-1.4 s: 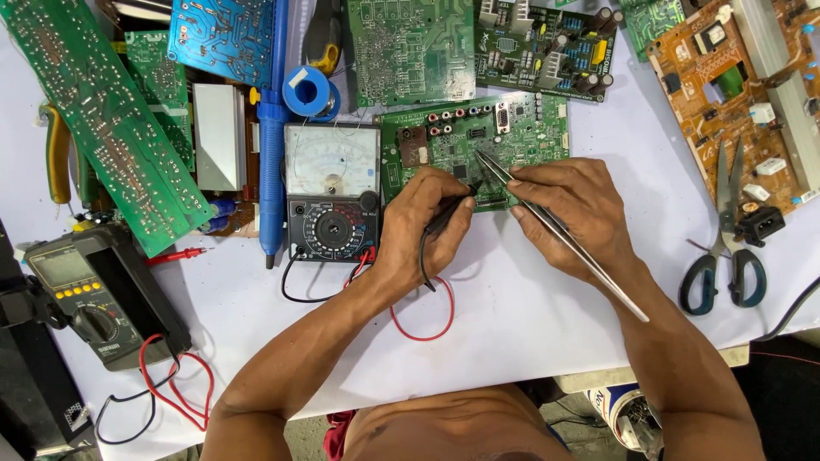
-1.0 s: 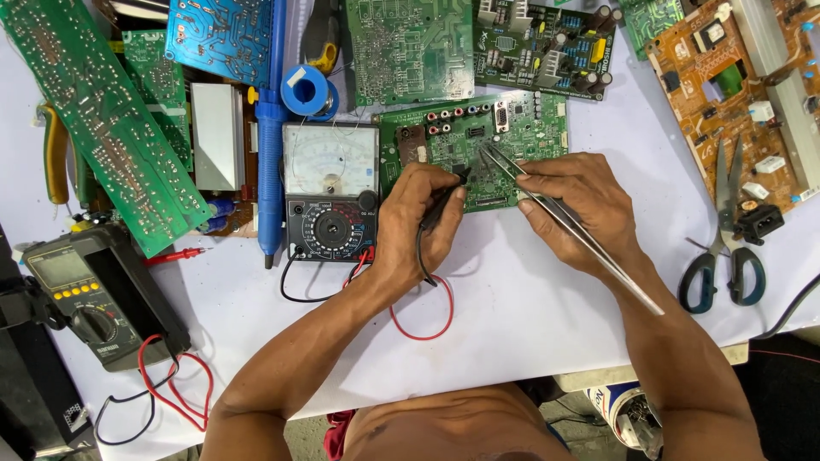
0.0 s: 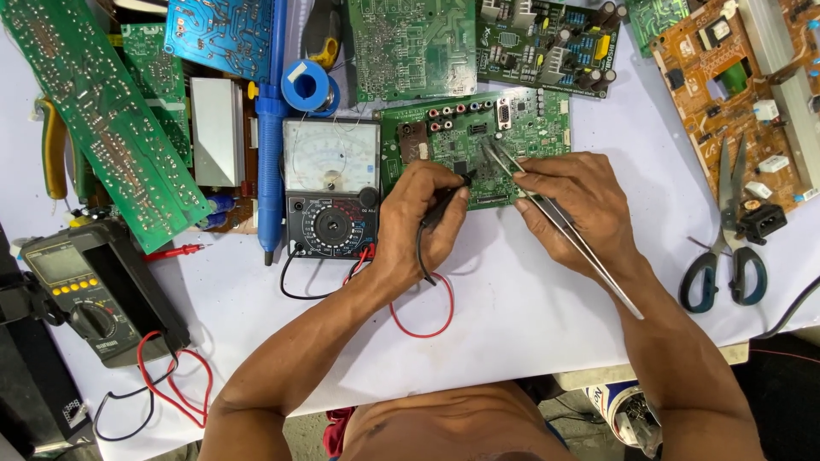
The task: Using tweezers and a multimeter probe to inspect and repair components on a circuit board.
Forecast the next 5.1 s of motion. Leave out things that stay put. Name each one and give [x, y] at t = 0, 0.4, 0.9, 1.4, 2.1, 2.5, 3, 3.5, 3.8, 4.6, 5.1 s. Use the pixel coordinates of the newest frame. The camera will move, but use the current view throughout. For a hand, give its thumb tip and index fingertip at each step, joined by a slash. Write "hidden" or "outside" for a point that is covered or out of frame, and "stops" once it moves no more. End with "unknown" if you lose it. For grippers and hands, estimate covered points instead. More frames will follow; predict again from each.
long metal tweezers: [565, 228] [562, 226] [559, 224] [556, 222] [553, 224] [548, 222] [560, 224] [566, 227] [562, 225] [578, 240] [583, 245]
left hand: [461, 191]/[460, 183] [468, 196]/[467, 190] [465, 194]/[464, 190] [472, 200]/[470, 193] [472, 198]/[472, 191] [473, 200]/[474, 192] [464, 195]/[467, 187] [463, 195]/[466, 187] [467, 195]/[468, 187] [465, 191]/[466, 185] [469, 197]/[469, 191]
right hand: [516, 197]/[516, 182] [517, 197]/[518, 180] [517, 194]/[515, 179] [516, 195]/[514, 178] [515, 197]/[512, 180] [513, 199]/[510, 178] [522, 198]/[516, 180] [522, 201]/[516, 190] [522, 203]/[516, 191] [534, 207]/[530, 198] [530, 215]/[525, 206]

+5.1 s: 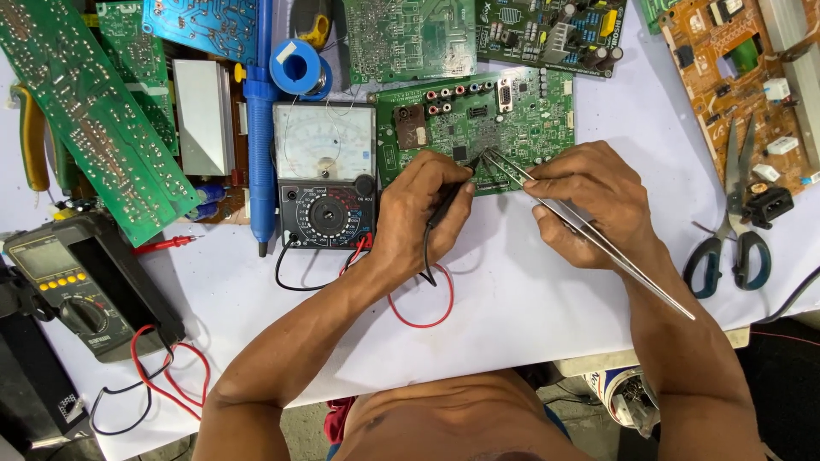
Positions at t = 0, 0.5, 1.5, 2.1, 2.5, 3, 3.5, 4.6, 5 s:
long metal tweezers: [589, 233] [582, 242] [557, 215] [603, 234] [601, 234] [580, 235] [578, 235] [566, 240] [557, 235]
black multimeter probe: [448, 196] [444, 196] [438, 195] [437, 188] [440, 190] [441, 194] [434, 199] stops
left hand: [470, 185]/[470, 178] [461, 182]/[464, 175] [461, 177]/[465, 169] [456, 169]/[453, 159] [453, 172]/[453, 165] [452, 177]/[454, 168] [446, 178]/[447, 172] [440, 185]/[437, 176] [445, 187]/[442, 176]
right hand: [534, 203]/[529, 193] [528, 204]/[523, 199] [501, 187]/[500, 171] [515, 178]/[516, 174] [518, 174]/[520, 169] [508, 179]/[509, 167] [503, 184]/[504, 177] [491, 198]/[487, 179] [495, 193]/[492, 167]

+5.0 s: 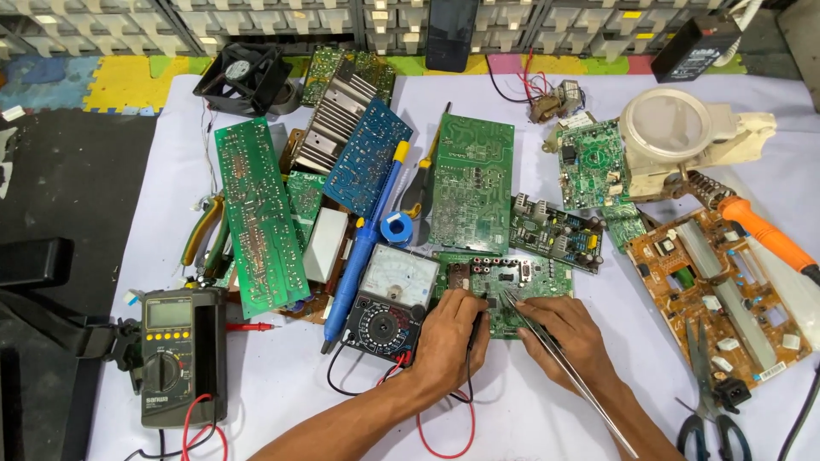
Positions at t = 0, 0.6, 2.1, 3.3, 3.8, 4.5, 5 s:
long metal tweezers: [566, 368] [566, 366] [564, 358] [559, 351] [579, 357] [583, 360] [578, 364]
right hand: [520, 329]/[519, 308] [517, 328]/[516, 308] [522, 317]/[519, 302] [518, 310]/[516, 296] [529, 312]/[529, 307] stops

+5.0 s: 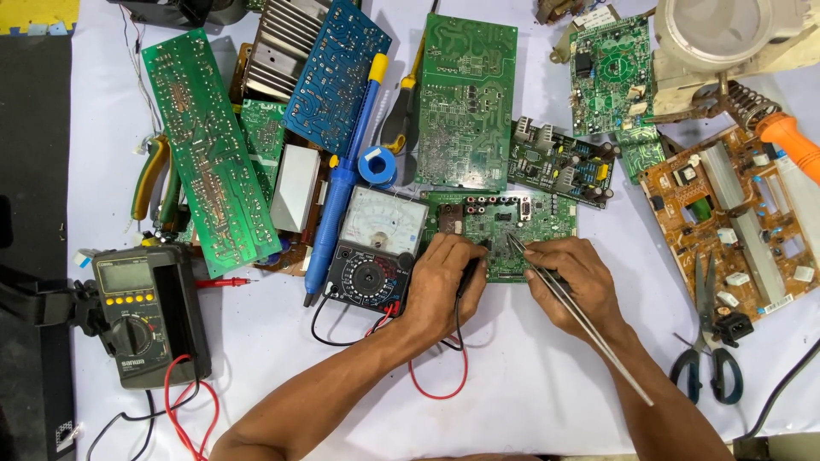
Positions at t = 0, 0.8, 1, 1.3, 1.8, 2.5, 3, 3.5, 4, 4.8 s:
long metal tweezers: [578, 316] [584, 310] [585, 307] [581, 308] [583, 310] [570, 308] [574, 308] [571, 304] [572, 310] [563, 306]
black multimeter probe: [468, 273] [477, 280] [476, 281] [475, 282] [475, 282] [472, 278] [473, 280] [471, 282] [478, 289] [467, 277]
left hand: [482, 258]/[485, 255] [492, 271]/[497, 268] [491, 269]/[495, 267] [491, 271]/[495, 268] [492, 271]/[496, 270] [492, 267]/[500, 265] [492, 270]/[497, 267] [493, 270]/[497, 269] [500, 279]/[502, 276] [486, 266]/[490, 263]

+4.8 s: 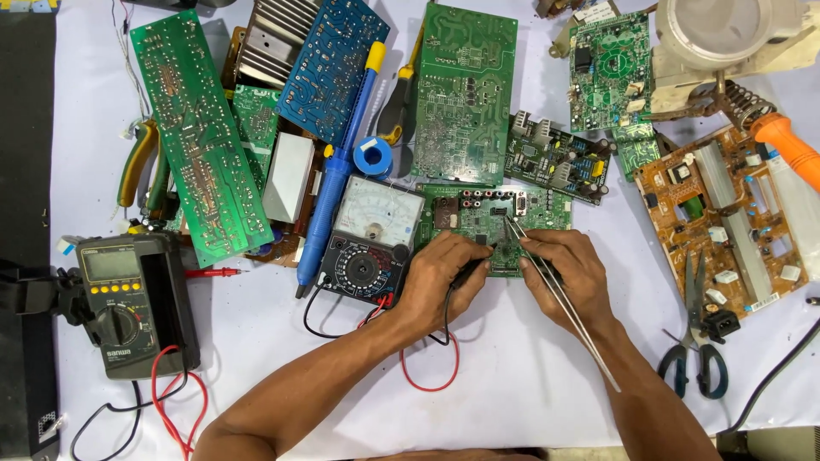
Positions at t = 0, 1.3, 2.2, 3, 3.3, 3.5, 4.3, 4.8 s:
long metal tweezers: [561, 301] [573, 310] [586, 303] [578, 303] [588, 304] [586, 300] [577, 304] [585, 302]
left hand: [486, 259]/[490, 257] [479, 251]/[481, 248] [486, 252]/[483, 247] [487, 251]/[486, 248] [486, 250]/[486, 247] [490, 254]/[488, 254] [487, 248]/[486, 241] [490, 252]/[489, 245]
right hand: [522, 256]/[523, 247] [531, 261]/[532, 257] [540, 248]/[544, 242] [535, 249]/[536, 245] [539, 250]/[541, 248] [550, 242]/[552, 242] [537, 247]/[538, 245] [541, 248]/[543, 244]

